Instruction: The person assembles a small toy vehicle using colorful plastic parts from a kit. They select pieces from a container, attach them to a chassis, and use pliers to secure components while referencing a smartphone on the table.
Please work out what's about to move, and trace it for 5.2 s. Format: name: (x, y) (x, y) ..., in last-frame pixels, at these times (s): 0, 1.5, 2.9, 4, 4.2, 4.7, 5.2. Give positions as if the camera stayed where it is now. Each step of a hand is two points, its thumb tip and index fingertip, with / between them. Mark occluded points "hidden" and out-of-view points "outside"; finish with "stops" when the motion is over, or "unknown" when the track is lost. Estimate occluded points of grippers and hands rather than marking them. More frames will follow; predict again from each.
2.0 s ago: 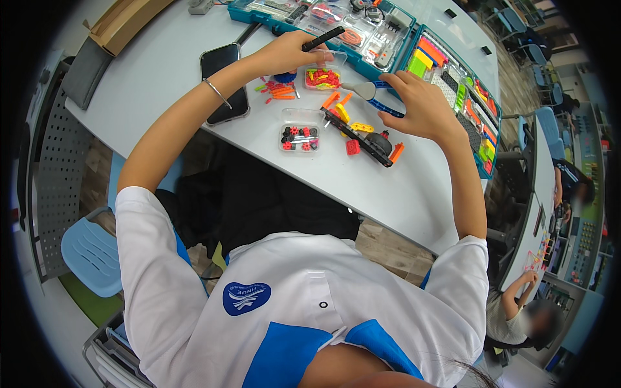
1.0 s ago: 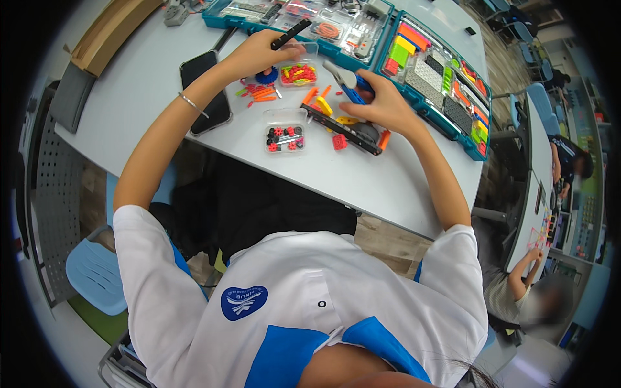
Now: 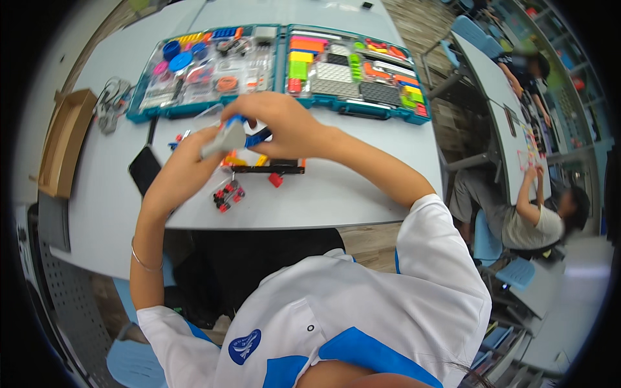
blue-handled grey pliers: (231, 136) (364, 78) (332, 139) (300, 163) (308, 131) (244, 116) (254, 117)
black toy chassis with wheel and orange parts: (268, 168) (268, 171) (297, 134) (324, 128) stops
yellow angled beam: (261, 160) (261, 160) (276, 136) (251, 178) (145, 193) (169, 197) (201, 139)
left hand: (227, 148)/(229, 141) (256, 176)/(256, 155) (275, 145)/(272, 135) (256, 173)/(256, 159) (155, 182)/(152, 171) (182, 181)/(185, 178) (215, 135)/(212, 130)
right hand: (249, 139)/(230, 115) (352, 90)/(348, 78) (331, 146)/(329, 124) (295, 176)/(303, 161) (294, 147)/(308, 135) (252, 123)/(253, 101) (259, 130)/(261, 105)

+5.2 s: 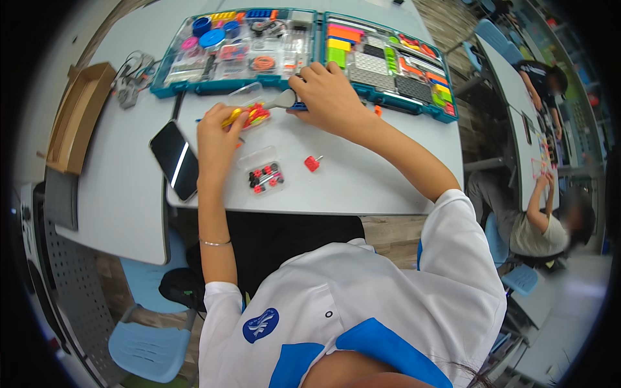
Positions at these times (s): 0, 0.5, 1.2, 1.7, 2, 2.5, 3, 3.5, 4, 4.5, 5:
blue-handled grey pliers: (288, 100) (311, 129) (425, 34) (412, 40) (413, 37) (379, 79) (350, 124) (350, 143) (348, 149) (313, 126) (317, 113)
yellow angled beam: (233, 117) (254, 114) hidden hidden hidden hidden hidden hidden hidden hidden hidden
red connector block: (311, 163) (311, 163) (311, 163) (311, 163) (311, 163) (311, 163) (314, 160) (306, 155) (312, 157) (248, 157) (219, 132)
left hand: (246, 115)/(242, 109) (260, 119)/(266, 102) (267, 146)/(265, 118) (273, 168)/(276, 141) (265, 168)/(267, 141) (276, 156)/(277, 137) (317, 170)/(313, 151) (315, 168)/(305, 138) (317, 168)/(312, 141) (239, 142)/(255, 141) (246, 116)/(244, 115)
right hand: (293, 113)/(297, 89) (315, 135)/(312, 109) (417, 39)/(419, 38) (411, 46)/(410, 40) (413, 44)/(410, 35) (378, 89)/(369, 72) (353, 131)/(349, 113) (359, 143)/(347, 127) (356, 143)/(350, 132) (323, 122)/(319, 113) (321, 121)/(320, 102)

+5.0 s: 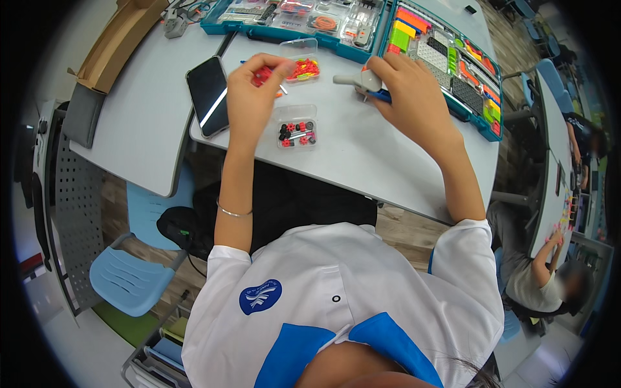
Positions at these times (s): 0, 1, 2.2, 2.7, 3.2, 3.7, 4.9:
blue-handled grey pliers: (367, 83) (364, 88) (346, 103) (314, 68) (319, 71) (341, 61) (315, 145)
red connector block: (262, 76) (308, 81) (306, 81) (257, 84) (269, 69) hidden (257, 156)
left hand: (294, 67)/(292, 66) (307, 86)/(328, 63) (291, 86)/(297, 61) (246, 68)/(260, 60) (294, 59)/(298, 56) (256, 54)/(267, 50) (264, 159)/(257, 139)
right hand: (369, 93)/(374, 74) (357, 99)/(372, 77) (336, 118)/(357, 109) (315, 81)/(336, 72) (322, 81)/(341, 70) (334, 76)/(355, 62) (327, 152)/(305, 128)

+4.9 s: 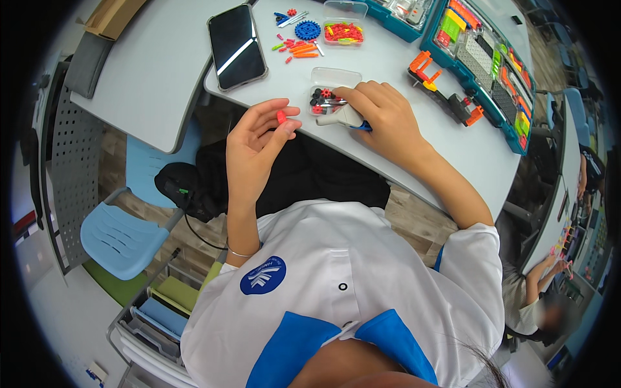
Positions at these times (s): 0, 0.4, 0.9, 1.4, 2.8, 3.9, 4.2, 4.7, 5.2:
blue-handled grey pliers: (346, 116) (359, 150) (378, 133) (363, 140) (332, 147) (527, 140) (527, 144) (525, 144) (526, 138)
red connector block: (281, 118) (338, 131) (359, 114) (347, 124) (324, 133) (519, 135) stops
left hand: (290, 122)/(284, 99) (345, 136)/(333, 127) (339, 74)/(341, 76) (313, 49)/(315, 41) (281, 28)/(281, 20) (289, 27)/(294, 14) (281, 30)/(285, 18) (279, 33)/(279, 22) (282, 35)/(282, 26)
right hand: (357, 126)/(340, 96) (350, 156)/(345, 126) (362, 127)/(371, 113) (352, 137)/(359, 122) (335, 150)/(334, 132) (521, 135)/(524, 132) stops

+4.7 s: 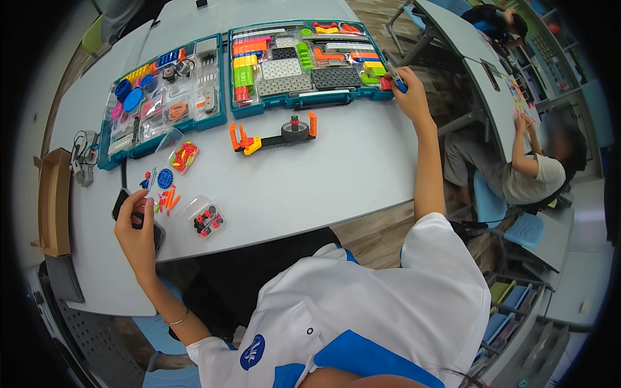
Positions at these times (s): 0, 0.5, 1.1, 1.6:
blue-handled grey pliers: (396, 79) (393, 72) (403, 60) (399, 64)
red connector block: (385, 82) (385, 79) (389, 69) (387, 73)
right hand: (392, 84)/(390, 75) (389, 80)/(387, 75) (389, 67)/(390, 65) (391, 75)/(390, 69)

